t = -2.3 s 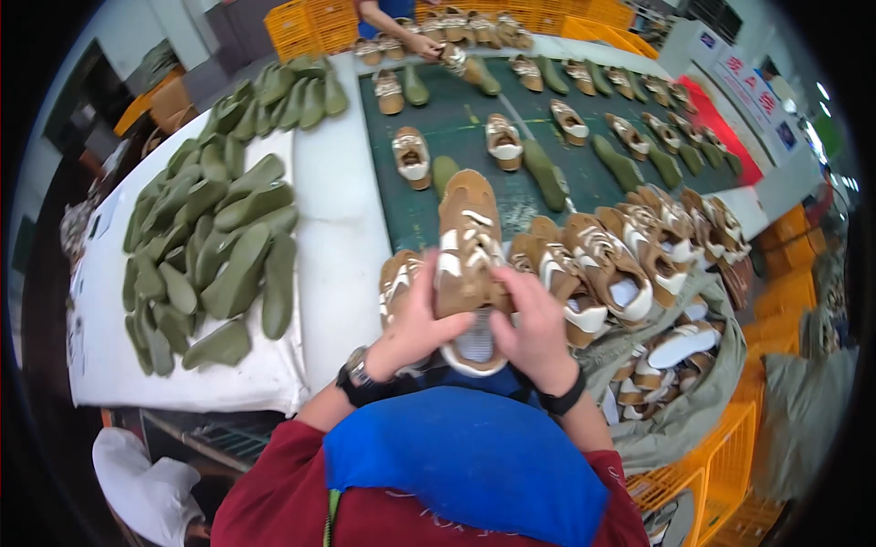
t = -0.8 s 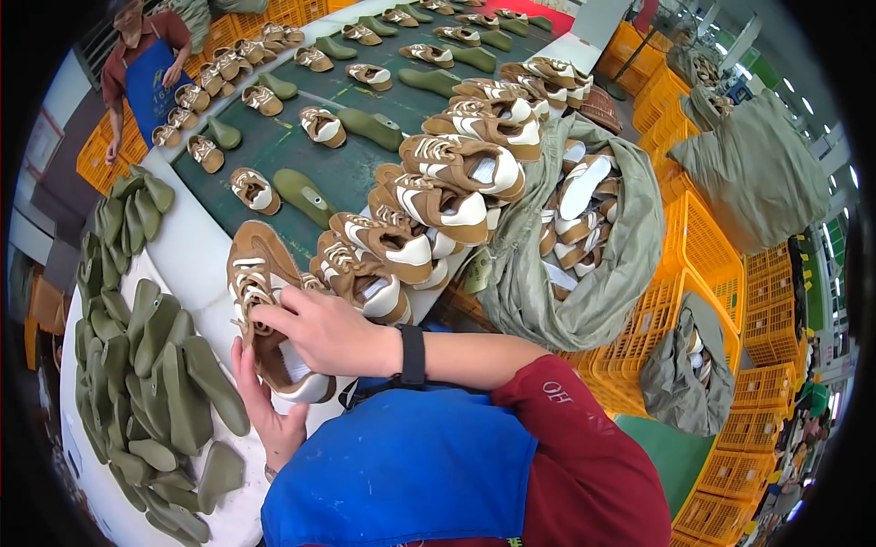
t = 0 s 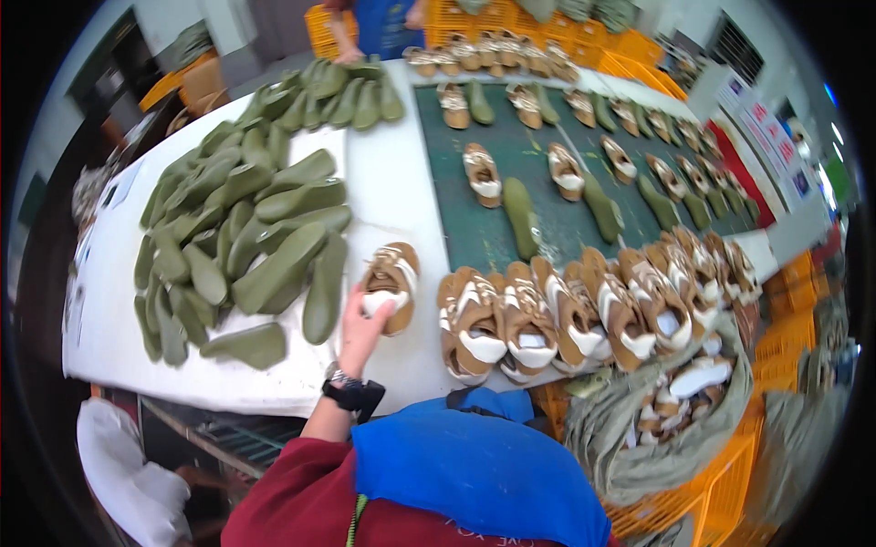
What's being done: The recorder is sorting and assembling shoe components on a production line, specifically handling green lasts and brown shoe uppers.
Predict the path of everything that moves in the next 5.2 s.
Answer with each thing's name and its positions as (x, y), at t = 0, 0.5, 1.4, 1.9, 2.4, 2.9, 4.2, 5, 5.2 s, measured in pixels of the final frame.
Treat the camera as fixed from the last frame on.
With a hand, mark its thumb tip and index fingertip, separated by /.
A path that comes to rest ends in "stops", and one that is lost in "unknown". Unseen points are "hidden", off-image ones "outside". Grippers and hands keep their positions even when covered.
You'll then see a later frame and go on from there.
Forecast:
brown and white shoe upper: (390, 286) (467, 306) (511, 325) (626, 329) (594, 344) (531, 341) (614, 352) (579, 309) (519, 282)
green shoe last: (324, 287) (324, 287) (376, 267) (401, 236) (401, 243) (401, 248) (452, 217) (467, 221) (467, 221)
left hand: (389, 304)/(379, 295) (475, 370)/(454, 343) (405, 267)/(408, 250) (395, 253)/(410, 247) (399, 257)/(409, 258) (409, 262)/(405, 244) (465, 227)/(463, 213) (500, 326)/(517, 257) (500, 380)/(518, 326)
right hand: (543, 465)/(545, 470) (497, 378)/(495, 342) (507, 388)/(523, 359) (603, 369)/(617, 351) (561, 405)/(588, 378) (533, 400)/(550, 376) (582, 402)/(601, 392) (543, 371)/(564, 358) (496, 372)/(508, 351)

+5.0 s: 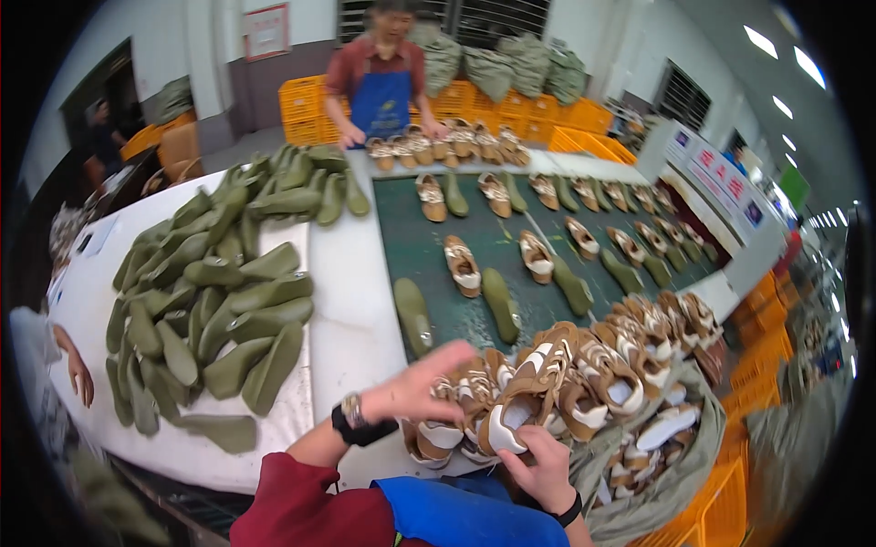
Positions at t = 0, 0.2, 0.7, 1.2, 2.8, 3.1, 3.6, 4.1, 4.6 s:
brown and white shoe upper: (527, 397) (471, 378) (355, 356) (372, 352) (395, 273) (395, 259) (402, 256) stops
grey-green sack of shoe uppers: (654, 451) (654, 451) (647, 454) (642, 456) (633, 471) (636, 464) (653, 466) (693, 466) (674, 455)
left hand: (457, 416)/(468, 355) (459, 464)/(471, 417) (375, 403)/(350, 383) (358, 392)/(339, 353) (412, 294)/(400, 280) (403, 292)/(396, 267) (502, 460)/(534, 430) (635, 495)/(644, 486) (654, 452)/(649, 449)
right hand: (498, 453)/(517, 440) (455, 457)/(464, 438) (608, 428)/(609, 421) (556, 487)/(574, 483) (629, 515)/(637, 506) (621, 510)/(628, 501) (602, 491)/(612, 483) (654, 517)/(664, 501) (681, 496)/(676, 489)

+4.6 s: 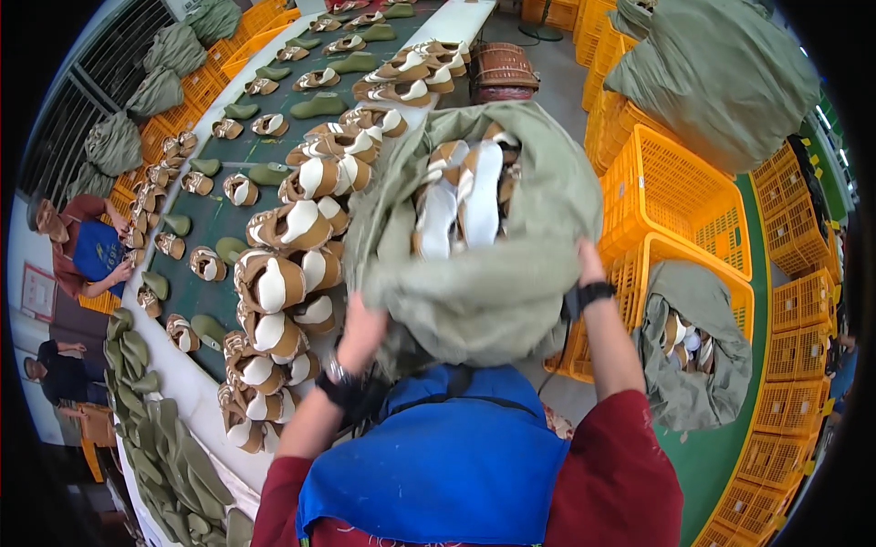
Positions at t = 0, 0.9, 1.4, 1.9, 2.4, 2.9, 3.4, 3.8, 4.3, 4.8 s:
grey-green sack of shoe uppers: (472, 232) (473, 262) (457, 265) (455, 267) (466, 263) (465, 267) (457, 265) (460, 252) (463, 252) (494, 235)
left hand: (389, 286)/(394, 280) (409, 362)/(416, 351) (397, 311)/(393, 299) (393, 386)/(387, 348) (413, 339)/(425, 346) (392, 376)/(390, 364) (449, 375)/(448, 335) (436, 371)/(451, 361) (432, 370)/(456, 354) (446, 265)/(451, 205)
right hand: (572, 238)/(564, 231) (591, 222)/(581, 215) (575, 302)/(572, 302) (589, 286)/(566, 285) (538, 301)/(531, 295) (552, 337)/(547, 329) (533, 263)/(553, 220) (575, 214)/(548, 205) (591, 243)/(582, 244) (530, 266)/(505, 251)

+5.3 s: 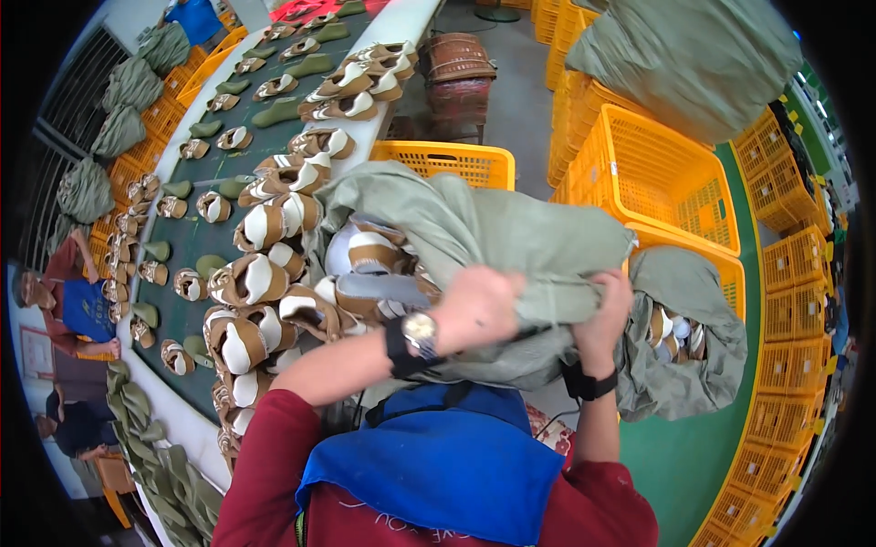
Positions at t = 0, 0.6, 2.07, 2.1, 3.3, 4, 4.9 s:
grey-green sack of shoe uppers: (465, 267) (426, 251) (438, 260) (437, 262) (464, 264) (456, 267) (447, 261)
brown and white shoe upper: hidden hidden (348, 307) (346, 294) (382, 271) hidden hidden
left hand: (505, 308)/(511, 296) (479, 176)/(483, 137) (360, 327)/(334, 303) (361, 315)/(331, 291) (465, 280)/(471, 249) (511, 256)/(511, 255) (390, 218)/(394, 207)
right hand: (580, 300)/(599, 276) (517, 226)/(500, 230) (518, 257)/(502, 263) (510, 250)/(493, 259) (594, 269)/(583, 267) (573, 298)/(555, 267) (506, 270)/(501, 237)

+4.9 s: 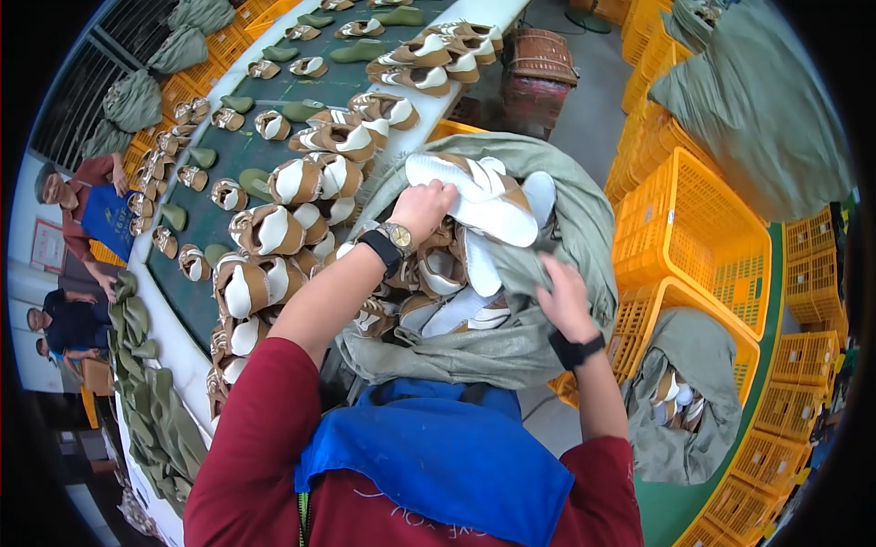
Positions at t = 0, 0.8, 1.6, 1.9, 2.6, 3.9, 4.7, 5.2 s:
grey-green sack of shoe uppers: (482, 263) (460, 267) stops
brown and white shoe upper: (472, 196) (421, 185) (370, 306) (387, 308) (247, 370) (138, 441) (171, 344) (201, 333)
green shoe last: hidden hidden (193, 440) (193, 440) (193, 440) (193, 440) (199, 425) (203, 424)
left hand: (436, 204)/(443, 194) (394, 222)/(400, 206) (375, 314)/(359, 277) (393, 335)/(380, 289) (283, 380)/(252, 357) (155, 425)/(147, 417) (218, 445)/(200, 444) (219, 438)/(201, 434)
right hand: (539, 291)/(544, 257) (529, 268)/(533, 237) (409, 323)/(433, 251) (418, 330)/(424, 280) (332, 355)/(303, 332) (189, 462)/(167, 449) (199, 320)/(195, 337) (227, 310)/(220, 323)

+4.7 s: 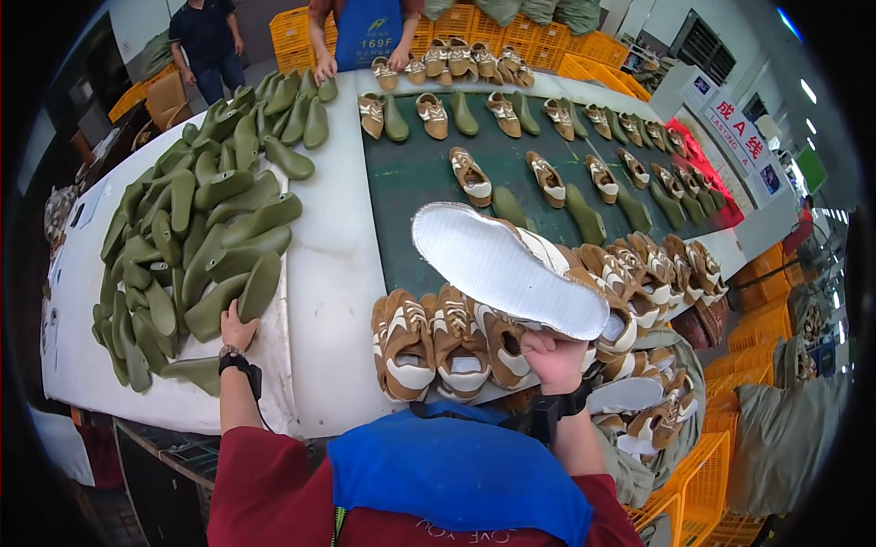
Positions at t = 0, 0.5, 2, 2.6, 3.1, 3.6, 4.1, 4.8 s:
brown and white shoe upper: (509, 271) (518, 291) (471, 230) (387, 187) (380, 194) stops
green shoe last: (260, 286) (292, 305) (434, 225) stops
green shoe last: (194, 373) (194, 373) (194, 373) (194, 373) (194, 373) (210, 361) (308, 326) (342, 315)
green shoe last: (215, 306) (215, 306) (215, 306) (215, 306) (215, 306) (215, 306) (215, 306) (289, 316)
left hand: (253, 323)/(231, 297) (288, 333)/(268, 305) (442, 338)/(450, 291) (390, 216)/(385, 201) (268, 322)/(251, 299) (215, 347)/(199, 366) (306, 317)/(281, 296) (285, 290)/(277, 284)
right hand: (583, 307)/(566, 312) (588, 320)/(570, 320) (463, 331)/(465, 302) (563, 384)/(568, 368) (507, 380)/(506, 372) (427, 397)/(422, 388) (400, 392)/(395, 384) (397, 385)/(392, 377)

